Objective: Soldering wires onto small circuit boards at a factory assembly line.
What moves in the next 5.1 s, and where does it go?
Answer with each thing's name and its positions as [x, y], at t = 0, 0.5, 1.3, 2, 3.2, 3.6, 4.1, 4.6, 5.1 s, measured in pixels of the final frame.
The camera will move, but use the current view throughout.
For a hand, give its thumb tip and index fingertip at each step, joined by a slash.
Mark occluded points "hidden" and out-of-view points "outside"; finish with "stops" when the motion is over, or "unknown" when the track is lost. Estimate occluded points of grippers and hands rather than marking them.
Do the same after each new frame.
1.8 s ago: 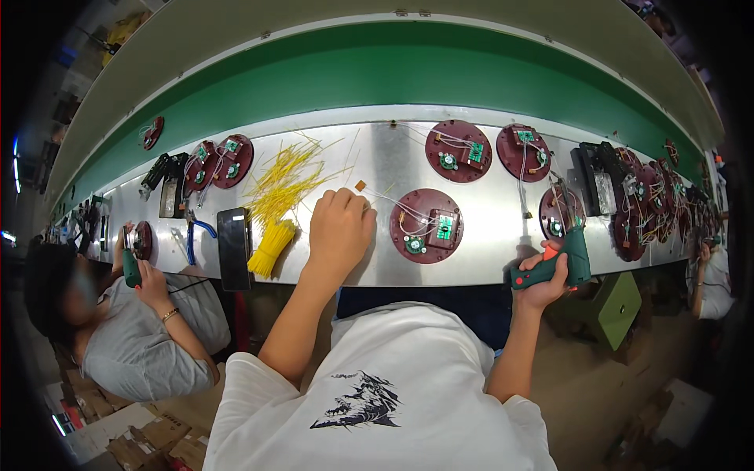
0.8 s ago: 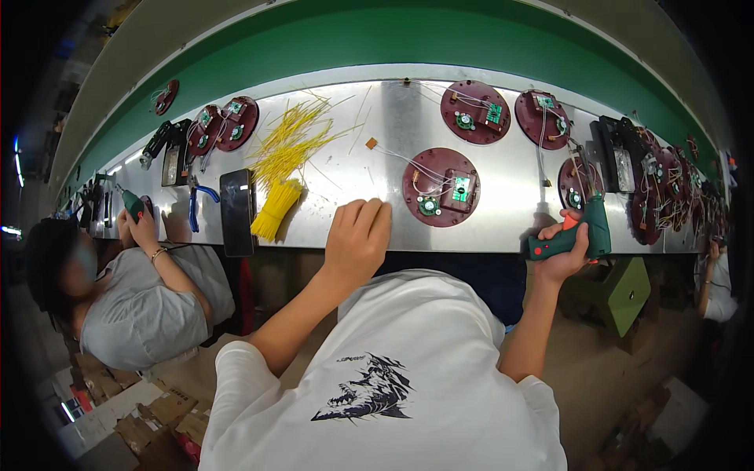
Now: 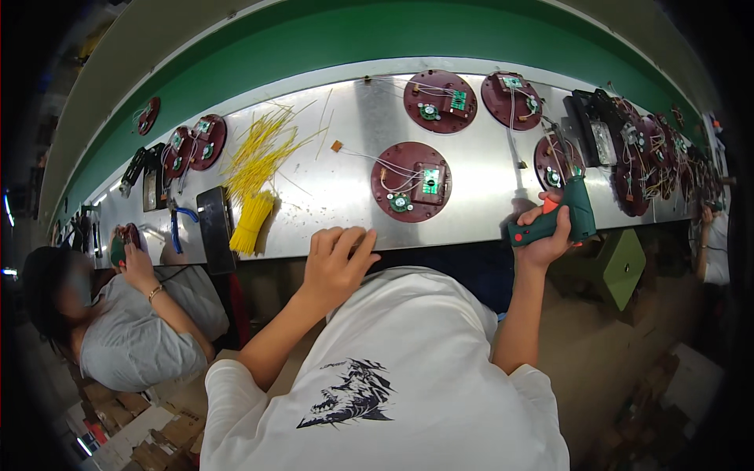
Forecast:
green soldering gun: [575, 206] [573, 216] [505, 258] [514, 252] [512, 252] [517, 252] [543, 244] stops
thin yellow wire: [386, 250] [390, 220] [419, 186] [422, 185] stops
left hand: [371, 253]/[366, 229] [370, 234]/[382, 220] [405, 195]/[408, 183] [409, 195]/[412, 183] stops
right hand: [568, 209]/[550, 195] [562, 220]/[548, 201] [483, 278]/[490, 260] [496, 274]/[500, 242] [493, 273]/[496, 252] [498, 274]/[500, 245] [524, 264]/[525, 232] stops

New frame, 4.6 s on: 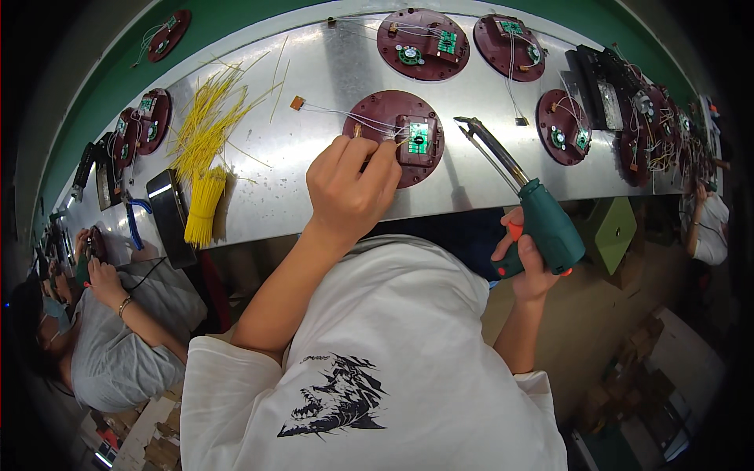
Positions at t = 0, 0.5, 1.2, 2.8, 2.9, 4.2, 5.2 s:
green soldering gun: [544, 218] [548, 217] [560, 214] [502, 240] [501, 240] [518, 232] [585, 232]
maroon disc with circuit board: [168, 35] [168, 35] [168, 35] [168, 35] [168, 35] hidden outside
thin yellow wire: [402, 141] [404, 140] [375, 158] hidden hidden hidden hidden
left hand: [387, 156]/[391, 146] [386, 160]/[392, 148] [259, 182]/[254, 162] [385, 160]/[388, 152] [385, 160]/[388, 151] [387, 161]/[392, 149] outside
right hand: [524, 238]/[523, 201] [524, 237]/[526, 200] [541, 232]/[533, 203] [471, 263]/[484, 243] [471, 263]/[483, 243] [493, 252]/[496, 225] [570, 240]/[564, 221]

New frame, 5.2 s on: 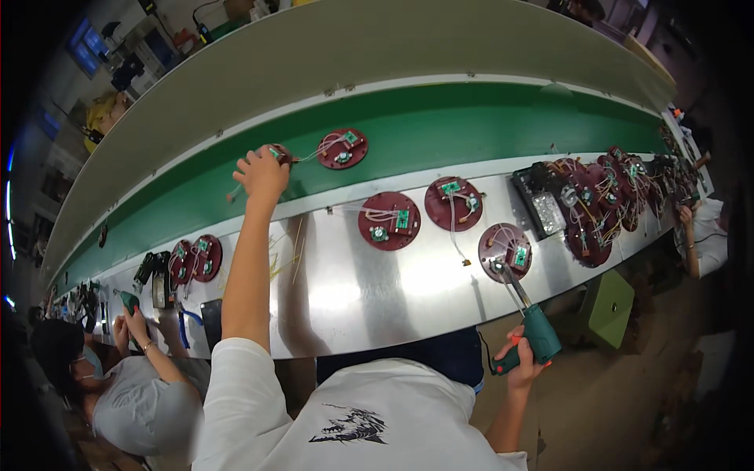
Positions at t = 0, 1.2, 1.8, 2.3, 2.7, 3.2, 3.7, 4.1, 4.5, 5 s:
green soldering gun: [538, 330] [536, 301] [528, 311] [512, 317] [511, 312] [515, 314] stops
maroon disc with circuit board: [277, 158] [387, 284] stops
thin yellow wire: hidden hidden hidden hidden hidden [301, 242] [314, 276] [324, 270] [329, 280] [344, 343]
left hand: [294, 165]/[275, 146] [275, 265]/[269, 261] [279, 256]/[280, 253] [279, 254]/[280, 251] [258, 254]/[254, 247] [298, 259]/[296, 250] [307, 292]/[305, 284] [316, 281]/[316, 275] [318, 296]/[322, 283] [332, 353]/[328, 340]
right hand: [524, 341]/[520, 327] [523, 312]/[514, 304] [516, 323]/[507, 311] [498, 333]/[491, 316] [497, 328]/[489, 313] [500, 329]/[494, 312] stops

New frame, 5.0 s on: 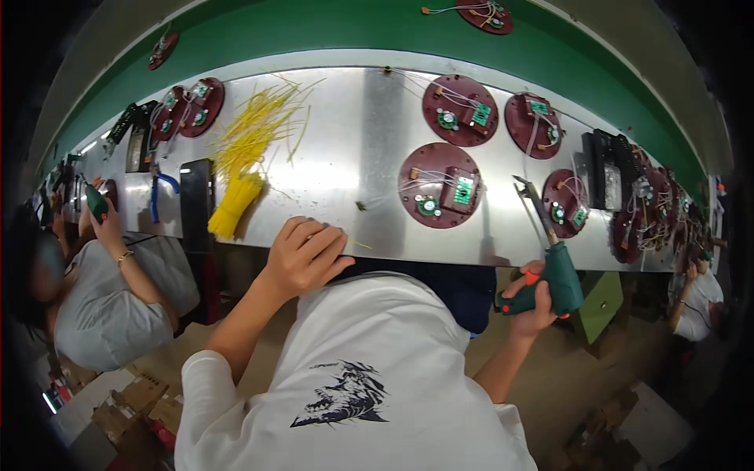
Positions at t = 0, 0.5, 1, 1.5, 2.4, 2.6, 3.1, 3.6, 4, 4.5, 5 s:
green soldering gun: [561, 274] [548, 290] [513, 289] [513, 284] [528, 285] [531, 284] [537, 291] [513, 291] [513, 286] [535, 291] [522, 294]
thin yellow wire: [358, 244] [395, 247] [444, 194] [443, 192] [443, 191] [443, 190] [422, 192] [444, 194] stops
left hand: [340, 253]/[340, 237] [370, 255]/[381, 243] [430, 201]/[438, 189] [430, 203]/[435, 188] [428, 204]/[435, 187] [427, 204]/[435, 187] [401, 195]/[405, 175] [428, 203]/[437, 192] [427, 204]/[437, 193] unknown
right hand: [543, 286]/[539, 264] [526, 300]/[524, 274] [486, 299]/[497, 274] [486, 295]/[494, 274] [506, 297]/[504, 278] [508, 297]/[506, 278] [512, 302]/[515, 276] [487, 304]/[493, 282] [488, 298]/[494, 277] [507, 302]/[508, 278] [497, 304]/[505, 276]

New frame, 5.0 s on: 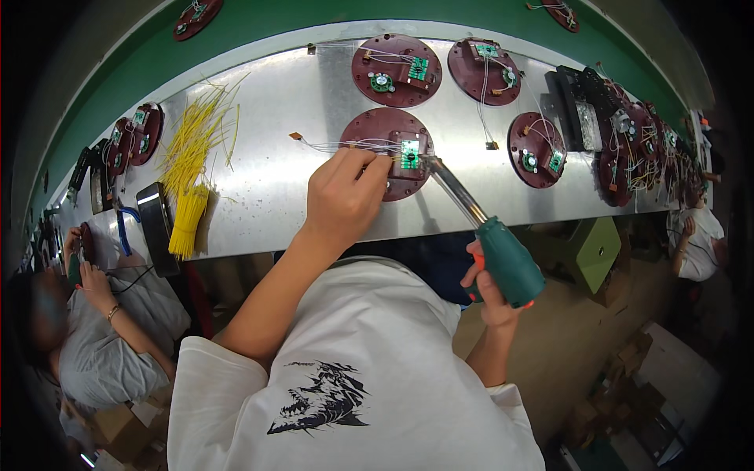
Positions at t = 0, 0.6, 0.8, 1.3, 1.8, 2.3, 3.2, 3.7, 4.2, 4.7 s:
green soldering gun: [505, 256] [498, 239] [515, 244] [528, 246] [530, 247] [529, 249] [535, 250] [522, 226] [547, 244] [557, 251]
maroon disc with circuit board: [388, 153] [388, 153] [388, 153] [388, 153] [388, 153] [388, 153] [293, 0] outside stops
maroon disc with circuit board: [198, 16] [198, 16] [198, 16] [198, 16] [198, 16] [198, 16] [198, 16] outside outside [403, 167]
left hand: [378, 174]/[386, 160] [381, 174]/[388, 162] [382, 175]/[389, 162] [379, 174]/[388, 162] [380, 174]/[387, 161] [379, 174]/[386, 161] [289, 17]/outside outside outside [388, 196]/[399, 144]
right hand: [478, 271]/[483, 238] [473, 262]/[474, 232] [489, 263]/[488, 229] [504, 263]/[502, 232] [506, 262]/[504, 232] [506, 264]/[504, 233] [515, 257]/[518, 228] [511, 232]/[504, 228] [533, 247]/[522, 247] [534, 251]/[527, 229]

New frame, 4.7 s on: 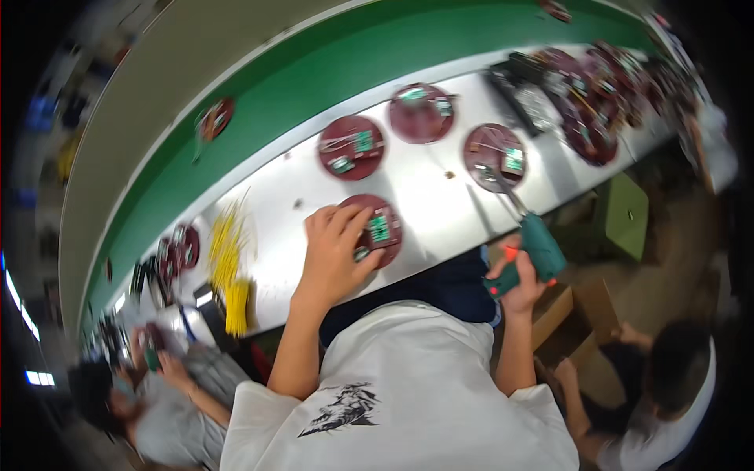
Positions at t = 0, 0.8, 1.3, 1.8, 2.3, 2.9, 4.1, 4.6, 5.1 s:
green soldering gun: [540, 243] [531, 231] [530, 230] [532, 230] [513, 229] [481, 226] [528, 233] [504, 223] [490, 223]
maroon disc with circuit board: [366, 232] [348, 237] stops
thin yellow wire: hidden hidden [255, 232] [250, 221] [276, 204] [422, 221] [436, 226] [440, 237] [434, 232]
left hand: [372, 255]/[363, 213] [302, 241]/[285, 228] [251, 253]/[248, 252] [240, 244]/[239, 239] [285, 235]/[285, 224] [404, 250]/[408, 241] [413, 247]/[413, 230] [433, 256]/[430, 238] [424, 246]/[420, 235]
right hand: [515, 252]/[505, 234] [520, 243]/[504, 233] [517, 243]/[504, 229] [518, 244]/[505, 229] [492, 247]/[483, 228] [423, 245]/[446, 216] [462, 237]/[468, 220] [447, 236]/[461, 212] [437, 236]/[454, 216]

